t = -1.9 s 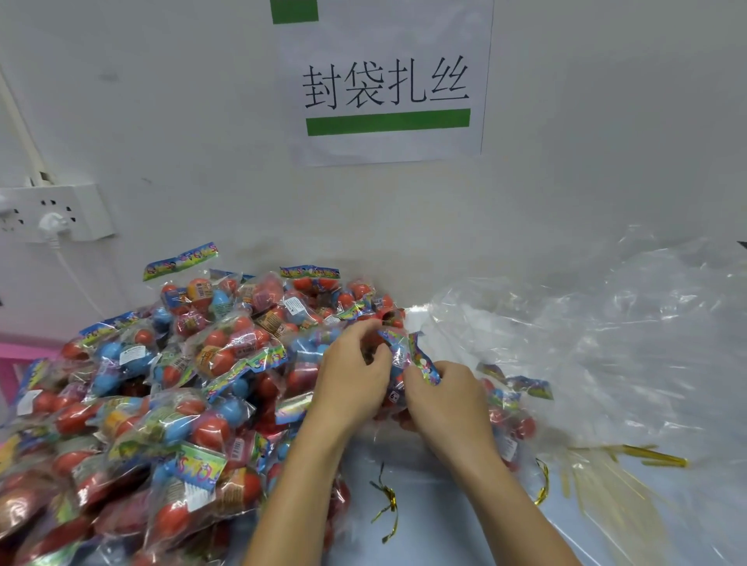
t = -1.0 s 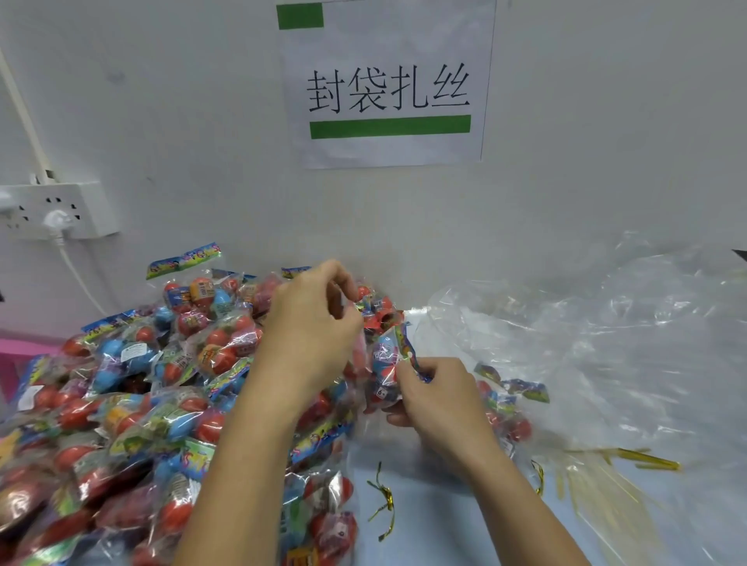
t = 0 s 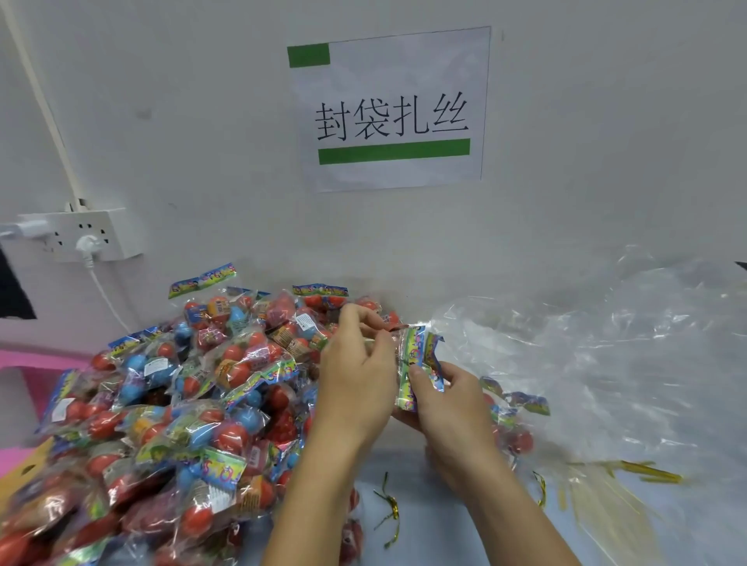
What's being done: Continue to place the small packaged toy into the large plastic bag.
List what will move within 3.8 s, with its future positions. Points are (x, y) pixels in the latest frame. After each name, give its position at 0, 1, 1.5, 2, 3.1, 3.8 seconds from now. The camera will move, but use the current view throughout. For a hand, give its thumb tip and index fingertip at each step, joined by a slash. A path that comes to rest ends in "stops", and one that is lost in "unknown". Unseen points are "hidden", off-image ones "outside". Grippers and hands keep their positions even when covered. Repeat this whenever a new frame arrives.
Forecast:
small packets of toy eggs: (411, 364) (394, 376) (405, 376) (558, 300) (520, 305) (486, 355)
large clear plastic bag: (507, 425) (507, 425) (507, 425) (507, 425) (468, 438) (468, 448)
left hand: (380, 327)/(387, 327) (374, 338)/(387, 337) (375, 327)/(392, 351) (435, 407)/(418, 367) (437, 369)/(444, 375) (442, 365)/(421, 352)
right hand: (411, 364)/(407, 356) (391, 360)/(391, 370) (383, 360)/(392, 366) (571, 278)/(546, 296) (510, 297)/(529, 294) (457, 354)/(493, 349)

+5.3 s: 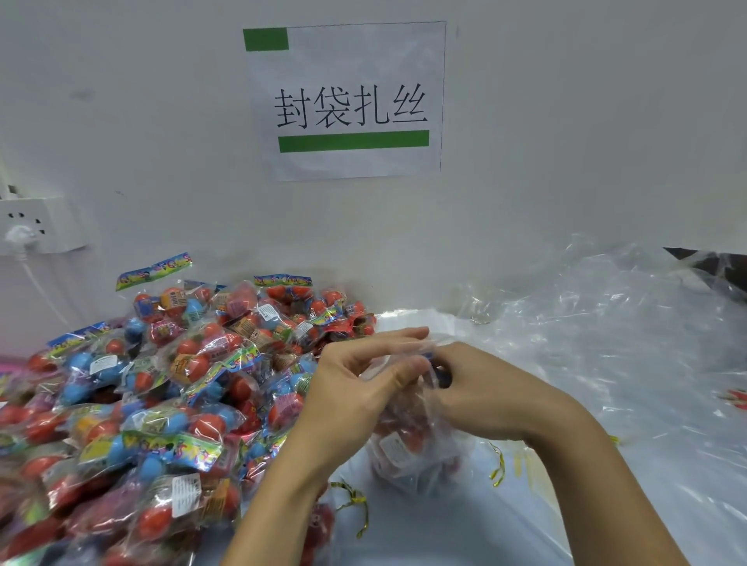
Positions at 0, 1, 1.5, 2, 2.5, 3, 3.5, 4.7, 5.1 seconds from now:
small packets of toy eggs: (405, 414) (401, 431) (383, 408) (380, 412) (389, 438) hidden hidden hidden hidden
large clear plastic bag: (420, 432) (395, 440) (387, 407) (385, 404) (399, 415) (408, 403) (399, 416) (400, 371) (397, 376)
left hand: (423, 362)/(431, 346) (436, 352)/(440, 350) (352, 310)/(363, 310) (322, 304)/(333, 304) (323, 320)/(337, 302) (394, 398)/(376, 363) (402, 427)/(390, 383) (385, 357)/(380, 340) (373, 333)/(375, 343)
right hand: (398, 383)/(381, 384) (397, 384)/(374, 382) (411, 332)/(403, 342) (418, 347)/(427, 337) (475, 303)/(472, 300) (468, 308)/(472, 282) (441, 392)/(433, 402) (452, 330)/(444, 340) (447, 336)/(439, 346)

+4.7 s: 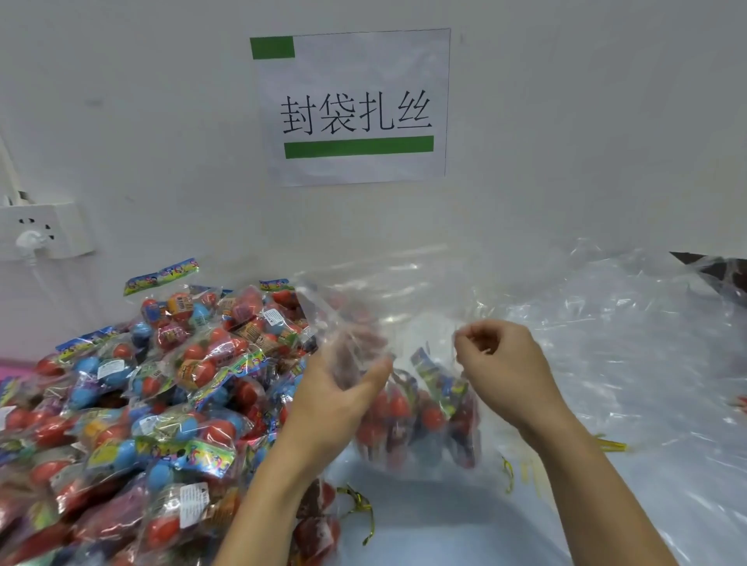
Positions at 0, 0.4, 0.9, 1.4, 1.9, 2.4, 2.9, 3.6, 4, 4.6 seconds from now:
large clear plastic bag: (409, 379) (403, 385) (406, 399) (402, 406) (386, 446) (380, 453) (391, 450) (389, 435) stops
left hand: (391, 363)/(386, 346) (379, 339)/(381, 349) (394, 364)/(384, 333) (341, 312)/(360, 306) (356, 328)/(380, 322) (356, 335)/(386, 333) (345, 331)/(374, 333) (351, 333)/(382, 334) (340, 331)/(371, 331) (337, 329)/(368, 332)
right hand: (458, 335)/(449, 346) (453, 342)/(445, 352) (472, 324)/(461, 318) (424, 326)/(414, 365) (392, 398)/(376, 414) (384, 421)/(380, 448) (399, 399)/(404, 426) (417, 419)/(413, 448) (399, 388)/(372, 390) (396, 397)/(412, 413)

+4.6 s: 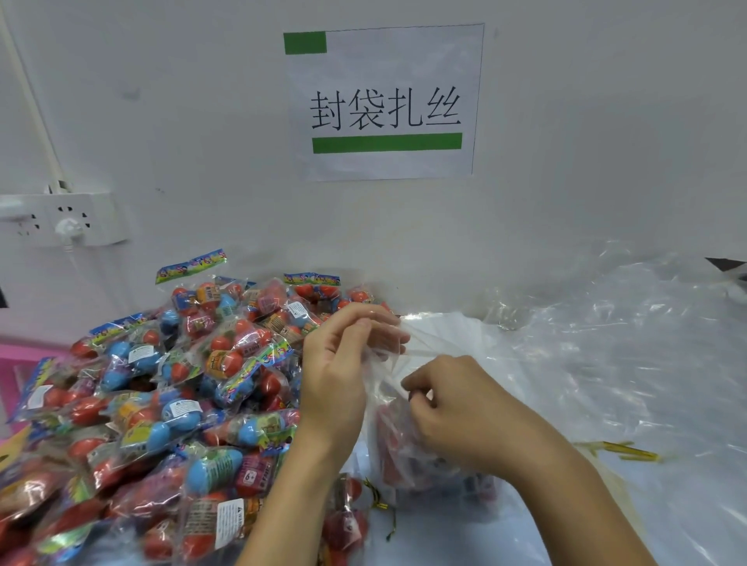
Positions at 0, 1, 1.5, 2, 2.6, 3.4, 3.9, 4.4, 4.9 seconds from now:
large clear plastic bag: (414, 429) (436, 425) (430, 428) (438, 425) (438, 426) (436, 426) (433, 430) stops
left hand: (367, 322)/(397, 326) (395, 325)/(427, 326) (403, 326)/(436, 327) (390, 319)/(422, 321) (401, 324)/(431, 327) (401, 326)/(431, 331) (412, 333)/(444, 338) (389, 315)/(414, 326) (381, 312)/(407, 320)
right hand: (422, 393)/(440, 409) (483, 372)/(438, 357) (467, 398)/(446, 413) (504, 372)/(476, 387) (491, 394)/(470, 393) (477, 400)/(472, 414) (467, 395)/(476, 390) (462, 391)/(462, 403) (457, 380)/(448, 389)

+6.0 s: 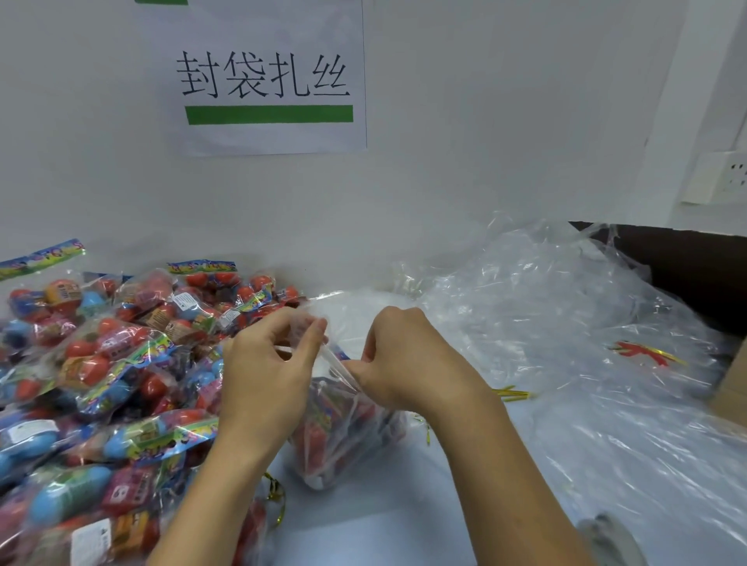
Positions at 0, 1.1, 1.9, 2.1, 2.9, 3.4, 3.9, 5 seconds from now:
large clear plastic bag: (341, 411) (339, 415) (345, 393) (346, 391) (347, 393) (346, 393) (340, 388) (329, 381)
left hand: (321, 320)/(328, 330) (326, 314)/(331, 331) (293, 302)/(304, 313) (294, 302)/(308, 312) (293, 300)/(306, 309) (292, 300)/(305, 309) (273, 291)/(296, 305) (200, 277)/(256, 279)
right hand: (334, 353)/(378, 367) (357, 349)/(353, 353) (515, 373)/(516, 375) (512, 391)/(505, 388) (478, 370)/(474, 376) (424, 421)/(423, 417) (421, 334)/(413, 349) (374, 288)/(382, 303)

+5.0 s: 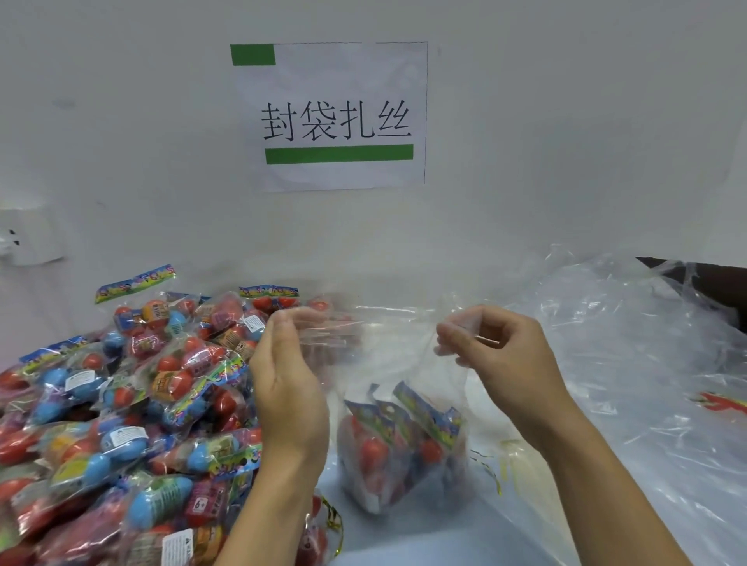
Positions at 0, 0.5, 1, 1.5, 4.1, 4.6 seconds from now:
large clear plastic bag: (397, 414) (409, 408) (394, 423) (401, 434) (423, 383) (412, 378)
left hand: (286, 308)/(334, 312) (462, 465)/(426, 407) (390, 354)/(386, 360) (406, 347)/(419, 348) (375, 350)/(376, 325) (438, 405)/(405, 337)
right hand: (438, 323)/(446, 338) (427, 320)/(447, 339) (393, 339)/(403, 311) (363, 446)/(348, 361) (448, 341)/(421, 319) (449, 328)/(423, 307)

